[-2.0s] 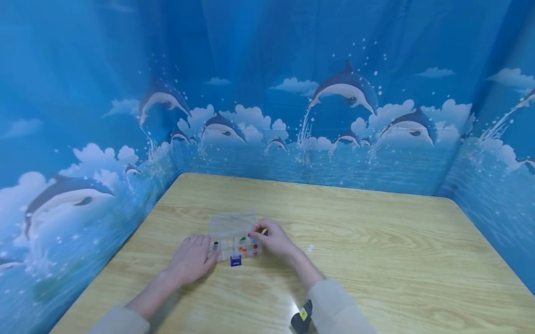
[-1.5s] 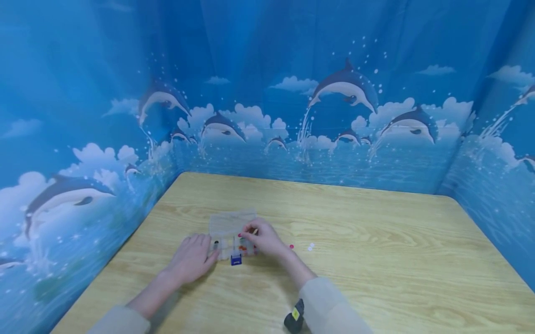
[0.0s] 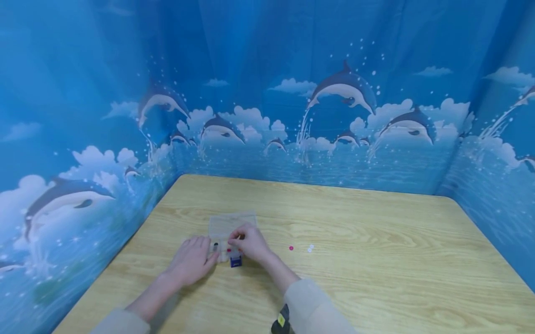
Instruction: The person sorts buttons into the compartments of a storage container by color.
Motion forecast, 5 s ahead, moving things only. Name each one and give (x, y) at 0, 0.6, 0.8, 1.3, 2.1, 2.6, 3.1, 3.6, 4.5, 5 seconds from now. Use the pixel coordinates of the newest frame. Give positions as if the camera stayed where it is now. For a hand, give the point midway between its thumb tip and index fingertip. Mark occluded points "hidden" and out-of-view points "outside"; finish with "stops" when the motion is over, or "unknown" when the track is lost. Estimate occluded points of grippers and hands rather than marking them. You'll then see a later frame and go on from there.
right hand: (228, 242) (240, 231) (247, 228) (263, 223) (285, 223) (290, 229) (290, 240) (290, 245) stops

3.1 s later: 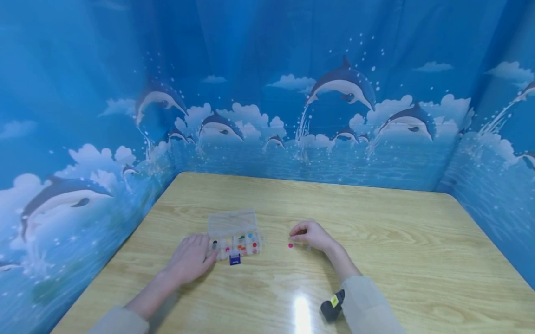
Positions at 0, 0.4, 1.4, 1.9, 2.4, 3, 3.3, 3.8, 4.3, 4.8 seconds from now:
pink button: (290, 246) (290, 246) (291, 247) (291, 244) (291, 235) (285, 227) (281, 224) (274, 222) (268, 223) (259, 225)
right hand: (289, 238) (289, 243) (290, 245) (290, 242) (291, 235) (286, 228) (281, 224) (275, 223) (268, 222) (259, 225)

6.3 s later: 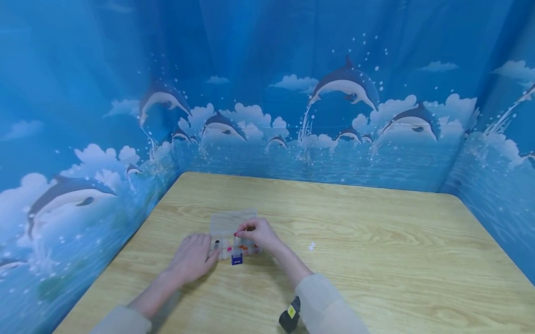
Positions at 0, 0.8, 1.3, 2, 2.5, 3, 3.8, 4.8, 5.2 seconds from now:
pink button: (236, 235) (232, 237) (229, 241) (228, 250) stops
right hand: (235, 235) (232, 238) (229, 242) (246, 228) (267, 218) (287, 218) (314, 230) (312, 242) (313, 243)

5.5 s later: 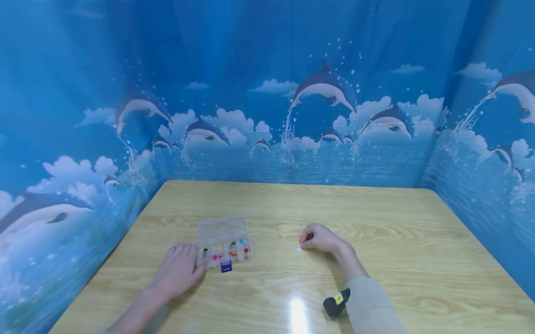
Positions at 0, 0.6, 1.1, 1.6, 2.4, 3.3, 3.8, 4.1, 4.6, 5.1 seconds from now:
white button: (301, 245) (300, 230) (291, 223) (279, 219) (255, 225) (226, 231) (214, 240) (209, 242) (206, 247) (205, 250)
right hand: (301, 245) (300, 231) (290, 223) (278, 218) (255, 225) (225, 231) (212, 240) (208, 242) (204, 248) (204, 249)

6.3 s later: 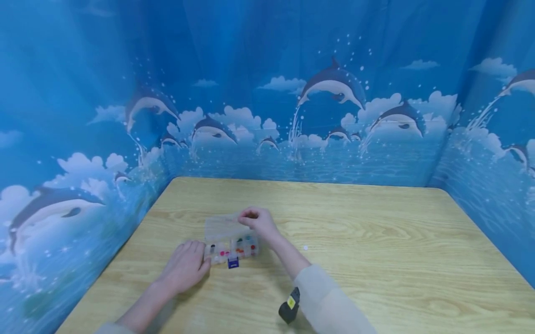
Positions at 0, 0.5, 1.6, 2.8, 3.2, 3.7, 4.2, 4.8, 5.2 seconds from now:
right hand: (238, 219) (255, 213) (300, 217) (304, 244) stops

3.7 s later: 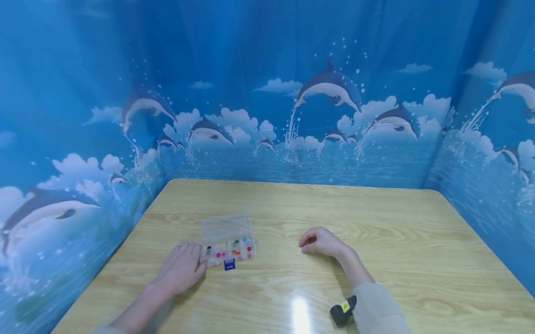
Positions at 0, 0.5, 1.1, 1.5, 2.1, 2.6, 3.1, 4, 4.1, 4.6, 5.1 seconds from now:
white button: (301, 250) (300, 250) (301, 250) (300, 249) (300, 249) (302, 244) (301, 232) (275, 223) (272, 222) (252, 226) (233, 234)
right hand: (300, 248) (300, 248) (301, 249) (300, 249) (301, 249) (303, 244) (300, 233) (274, 223) (270, 221) (251, 226) (231, 235)

